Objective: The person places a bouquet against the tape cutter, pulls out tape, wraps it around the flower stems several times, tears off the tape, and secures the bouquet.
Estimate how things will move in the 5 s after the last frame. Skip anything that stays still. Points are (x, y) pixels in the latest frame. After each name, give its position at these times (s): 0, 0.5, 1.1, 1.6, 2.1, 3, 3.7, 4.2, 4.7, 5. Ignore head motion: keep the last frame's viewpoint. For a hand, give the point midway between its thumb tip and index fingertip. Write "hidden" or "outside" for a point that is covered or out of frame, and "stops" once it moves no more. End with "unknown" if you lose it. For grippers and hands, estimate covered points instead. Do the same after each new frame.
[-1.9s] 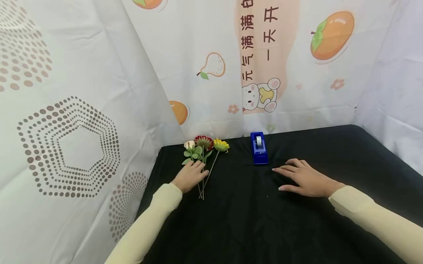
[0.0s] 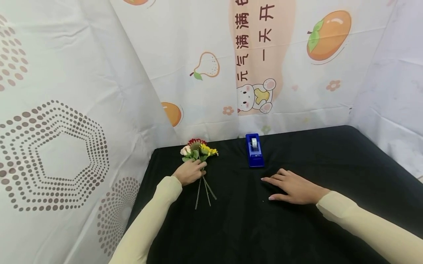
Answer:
bouquet of red, yellow and pale pink flowers: (200, 163) (191, 168) (186, 176) (194, 182) (197, 190) (209, 194) (218, 196) (226, 196) (230, 201) (232, 202)
left hand: (205, 175) (208, 178) (208, 183) (217, 191) (222, 196) (236, 198) (247, 199) (252, 199) (254, 205) (255, 207)
right hand: (271, 190) (268, 190) (251, 194) (244, 202) (251, 206) (266, 203) (277, 204) (282, 204) (286, 207) (286, 208)

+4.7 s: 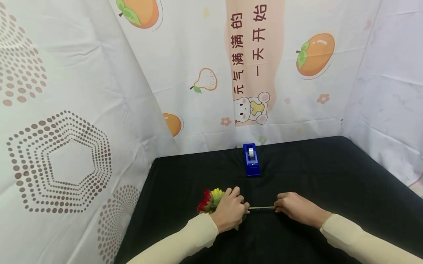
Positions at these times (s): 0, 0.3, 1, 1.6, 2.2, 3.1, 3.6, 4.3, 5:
strip of clear tape: hidden hidden hidden hidden hidden (252, 157) (253, 159) (254, 167) (256, 173)
left hand: (250, 211) (251, 213) (253, 215) (258, 195) (251, 166) (254, 168) stops
right hand: (280, 212) (281, 214) (274, 211) (270, 199) (266, 165) (258, 161) (260, 162) (264, 177) (268, 188)

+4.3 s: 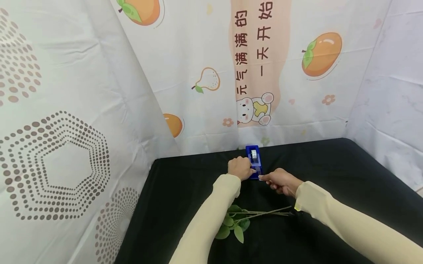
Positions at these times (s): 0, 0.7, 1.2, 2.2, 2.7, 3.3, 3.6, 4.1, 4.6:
strip of clear tape: (258, 170) (260, 177) (261, 180) (262, 192) (263, 196) stops
left hand: (257, 171) (257, 170) (257, 172) (257, 171) (257, 171) (259, 195) (259, 219) (258, 221) (262, 223)
right hand: (268, 181) (272, 192) (272, 196) (275, 212) (277, 219) (279, 219) (278, 220) (278, 221) (275, 223)

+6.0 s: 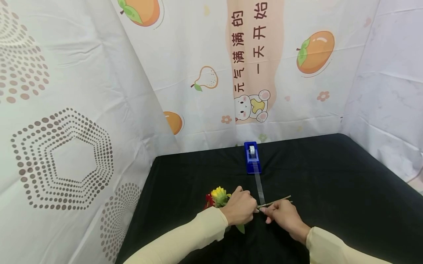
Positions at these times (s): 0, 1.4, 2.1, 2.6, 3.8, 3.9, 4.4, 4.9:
bouquet of red, yellow and pale pink flowers: (233, 208) (231, 204) (229, 203) (231, 204) (231, 200) stops
left hand: (258, 214) (258, 211) (257, 210) (259, 211) (262, 205) (262, 205) (260, 203) (258, 206)
right hand: (269, 215) (267, 211) (266, 209) (266, 206) stops

